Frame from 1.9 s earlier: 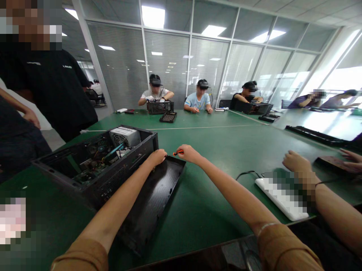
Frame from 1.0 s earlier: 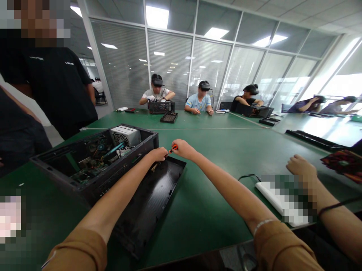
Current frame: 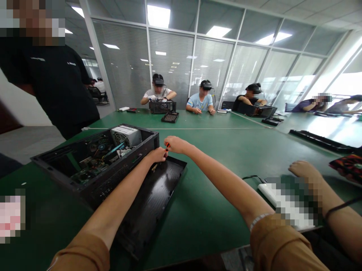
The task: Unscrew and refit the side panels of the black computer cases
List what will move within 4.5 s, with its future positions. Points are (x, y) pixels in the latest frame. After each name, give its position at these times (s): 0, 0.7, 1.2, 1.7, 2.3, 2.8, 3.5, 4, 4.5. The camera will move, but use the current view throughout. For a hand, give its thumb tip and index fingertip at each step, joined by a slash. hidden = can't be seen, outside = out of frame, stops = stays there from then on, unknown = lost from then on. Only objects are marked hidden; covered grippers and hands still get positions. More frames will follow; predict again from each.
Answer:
right hand: (169, 148)/(166, 147) (164, 147)/(166, 141) (166, 148)/(167, 145) (167, 149)/(167, 145) (164, 150)/(166, 144) (166, 149)/(167, 144) (163, 142)/(169, 142) (166, 139)/(170, 141) (166, 143)/(167, 142)

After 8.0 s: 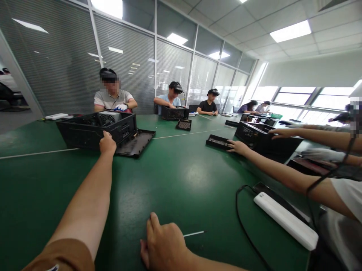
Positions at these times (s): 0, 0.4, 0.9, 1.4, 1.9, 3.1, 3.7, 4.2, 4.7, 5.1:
orange and black screwdriver: (187, 235) (176, 237) (157, 241) (143, 244) (135, 250) (127, 259) (128, 265) (133, 260) (131, 259) (137, 259)
open black computer case: (99, 131) (111, 119) stops
black side panel: (136, 143) (131, 134) stops
left hand: (112, 136)/(112, 135) (123, 168)/(122, 168) outside/(96, 258) outside/(95, 250) (83, 267)/(86, 250) outside/(79, 255) outside/(74, 259) outside/(85, 259) outside/(82, 258) outside
right hand: (141, 247)/(146, 223) (148, 244)/(146, 241) (167, 225)/(165, 211) (151, 252)/(155, 236) (144, 270)/(143, 250) outside/(134, 260) outside/(132, 266) outside/(135, 262) outside/(134, 264) outside/(139, 258)

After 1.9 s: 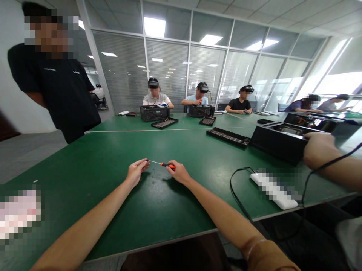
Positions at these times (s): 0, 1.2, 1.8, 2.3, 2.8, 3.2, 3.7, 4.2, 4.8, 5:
orange and black screwdriver: (165, 165) (161, 167) (162, 168) (163, 167) (163, 166) (165, 167) (164, 168) (162, 165) (172, 163) (175, 164)
left hand: (147, 163)/(147, 160) (146, 162)/(145, 160) (145, 162)/(144, 160) (149, 163)/(147, 162) (147, 162)/(146, 161) (148, 166)/(147, 165) (138, 163)/(137, 161) (145, 165)/(146, 159) (153, 169)/(153, 163) (160, 169)/(161, 164)
right hand: (167, 169)/(168, 165) (165, 171)/(164, 168) (166, 169)/(163, 168) (165, 170)/(164, 168) (165, 170)/(164, 168) (167, 170)/(166, 169) (165, 170)/(164, 168) (165, 167)/(164, 165) (175, 166)/(174, 164) (178, 166)/(176, 164)

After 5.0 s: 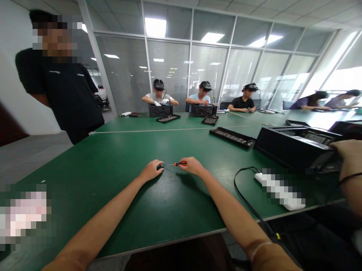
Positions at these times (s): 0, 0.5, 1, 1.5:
orange and black screwdriver: (177, 164) (175, 164) (173, 167) (225, 152)
left hand: (163, 169)/(164, 164) (159, 164)/(160, 165) (158, 167)/(160, 164) (156, 156)/(156, 155)
right hand: (180, 166)/(179, 164) (178, 167)/(177, 165) (176, 169)/(175, 167) (231, 153)/(217, 152)

